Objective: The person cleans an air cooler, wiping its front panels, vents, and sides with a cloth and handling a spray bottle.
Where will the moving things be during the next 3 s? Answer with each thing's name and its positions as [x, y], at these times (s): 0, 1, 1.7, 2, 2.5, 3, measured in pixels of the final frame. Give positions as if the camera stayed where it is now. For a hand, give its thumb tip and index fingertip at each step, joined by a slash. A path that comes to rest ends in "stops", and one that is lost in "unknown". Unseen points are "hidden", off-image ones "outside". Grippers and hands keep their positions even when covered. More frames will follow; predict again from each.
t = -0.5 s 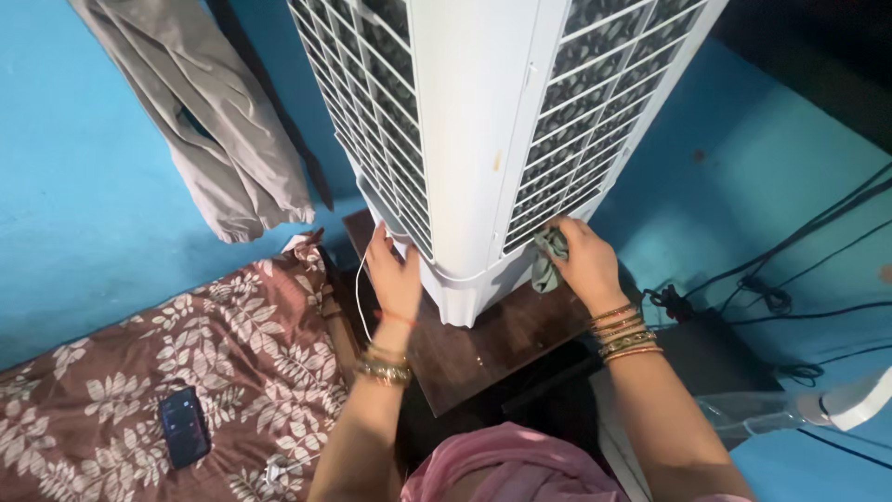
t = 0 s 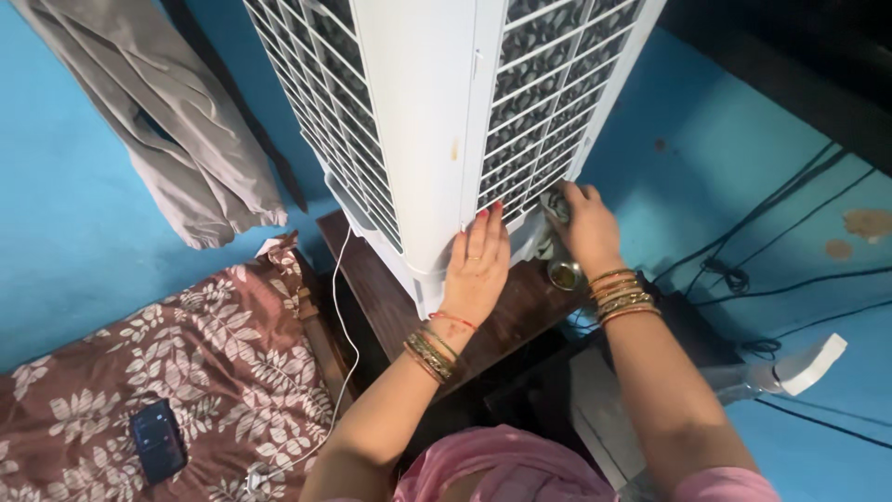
white tower air cooler: [449, 132] [465, 150] [465, 146] [468, 154] [475, 160] [476, 145]
green cleaning cloth: [553, 218] [530, 243] [531, 263] [529, 263] [524, 273] [522, 276]
left hand: [500, 246]/[496, 225] [451, 252]/[459, 236] [438, 270]/[440, 256] [437, 271]/[439, 261] [435, 278]/[435, 275] [427, 276]/[432, 268]
right hand: [548, 213]/[559, 186] [533, 234]/[544, 213] [532, 254]/[535, 228] [531, 254]/[536, 233] [527, 263]/[536, 242] [526, 269]/[531, 247]

